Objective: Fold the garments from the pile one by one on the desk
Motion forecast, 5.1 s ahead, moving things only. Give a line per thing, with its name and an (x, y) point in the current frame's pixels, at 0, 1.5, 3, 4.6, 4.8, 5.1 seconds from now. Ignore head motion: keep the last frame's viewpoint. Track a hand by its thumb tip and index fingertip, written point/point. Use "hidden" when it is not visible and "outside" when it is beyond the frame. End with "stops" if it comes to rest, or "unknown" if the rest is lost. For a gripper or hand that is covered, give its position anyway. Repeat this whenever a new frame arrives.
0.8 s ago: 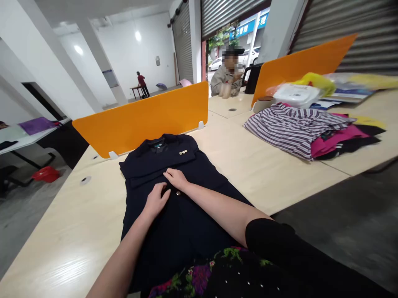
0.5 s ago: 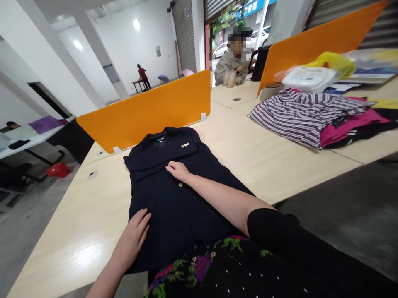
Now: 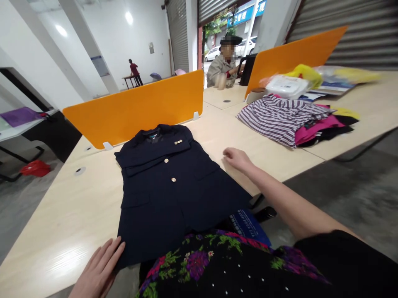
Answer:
navy blazer with gold buttons: (172, 189) (162, 175) (164, 174) (134, 208) (138, 210) (143, 209)
right hand: (222, 158)/(221, 158) (188, 140)/(189, 141) (164, 154)/(163, 148) (120, 193)/(118, 183) (131, 195)/(127, 187) (126, 184)/(125, 176)

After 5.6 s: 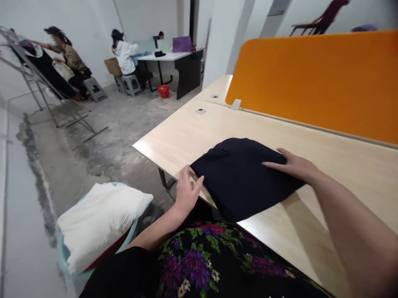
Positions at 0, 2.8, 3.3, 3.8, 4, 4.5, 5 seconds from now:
purple and white striped shirt: hidden outside (376, 186) (362, 176) (325, 176) (298, 177) (317, 171)
right hand: (262, 160)/(269, 151) (374, 184)/(373, 178) (280, 209)/(269, 196) (329, 219)/(326, 223) (319, 203)/(321, 200) (385, 182)/(367, 184) (367, 191)/(352, 187)

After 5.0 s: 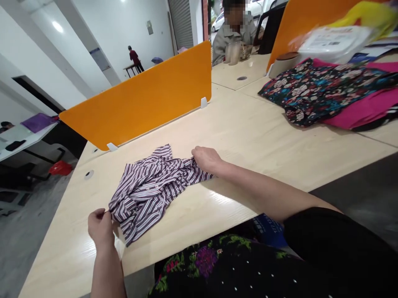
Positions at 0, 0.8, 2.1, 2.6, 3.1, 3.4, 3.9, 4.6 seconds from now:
purple and white striped shirt: (154, 187) (167, 194) (159, 178) (162, 179) (159, 182) (156, 180) (166, 198) (168, 192)
left hand: (110, 200)/(105, 197) (128, 210)/(121, 220) (108, 151)/(102, 147) (153, 187)/(155, 182) (103, 192)/(101, 188) (135, 209)/(136, 209) (143, 192)/(141, 182) unknown
right hand: (195, 157)/(192, 158) (202, 149)/(201, 149) (184, 115)/(183, 108) (190, 160)/(186, 160) (210, 133)/(204, 129) (188, 217)/(187, 220) (190, 150)/(188, 145) (186, 149)/(185, 140)

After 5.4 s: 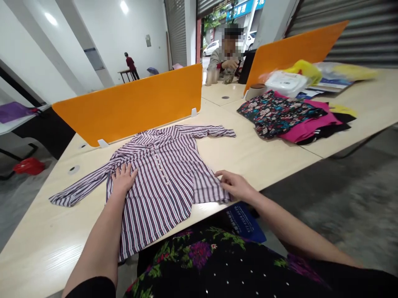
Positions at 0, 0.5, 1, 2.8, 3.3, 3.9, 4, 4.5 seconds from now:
purple and white striped shirt: (160, 180) (160, 185) (160, 187) (167, 185) stops
left hand: (136, 170)/(130, 164) (143, 186)/(137, 175) (146, 245)/(144, 218) (158, 156)/(158, 154) (145, 150)/(151, 152) (151, 157)/(154, 155) (151, 160)/(153, 160) (137, 158)/(136, 160)
right hand: (224, 184)/(214, 177) (214, 205)/(204, 190) (222, 208)/(226, 208) (213, 122)/(214, 121) (184, 136)/(182, 136) (183, 141)/(182, 142) (184, 140)/(183, 141) (185, 138)/(183, 139)

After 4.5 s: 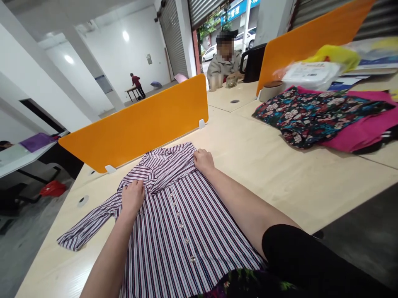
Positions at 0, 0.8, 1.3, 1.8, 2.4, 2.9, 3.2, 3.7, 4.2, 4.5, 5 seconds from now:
left hand: (144, 186)/(143, 187) (146, 173)/(145, 176) (138, 171)/(138, 170) (154, 175)/(153, 172) (148, 186)/(145, 182) (100, 209)/(98, 219) unknown
right hand: (195, 156)/(193, 157) (189, 161)/(187, 159) (189, 161)/(187, 159) (190, 161)/(187, 159) (185, 168)/(184, 161) (185, 167)/(184, 161) (185, 167)/(184, 161) (186, 167)/(184, 161) (179, 167)/(183, 169) (178, 181)/(179, 179) (181, 169)/(180, 168)

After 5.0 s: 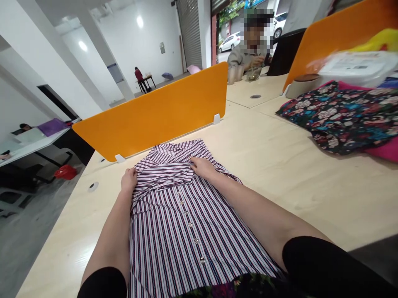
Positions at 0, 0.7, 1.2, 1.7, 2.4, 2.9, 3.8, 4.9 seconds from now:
purple and white striped shirt: (185, 211) (185, 211) (186, 211) (187, 213) (187, 213) (187, 213) (187, 213) (188, 219)
left hand: (135, 173)/(137, 173) (143, 177)/(141, 170) (144, 179)/(140, 172) (143, 182)/(136, 173) (147, 191)/(142, 181) (148, 192)/(142, 182) (163, 251)/(158, 226) outside
right hand: (192, 165)/(190, 163) (184, 178)/(186, 176) (189, 177)/(192, 178) (184, 176)/(181, 165) unknown

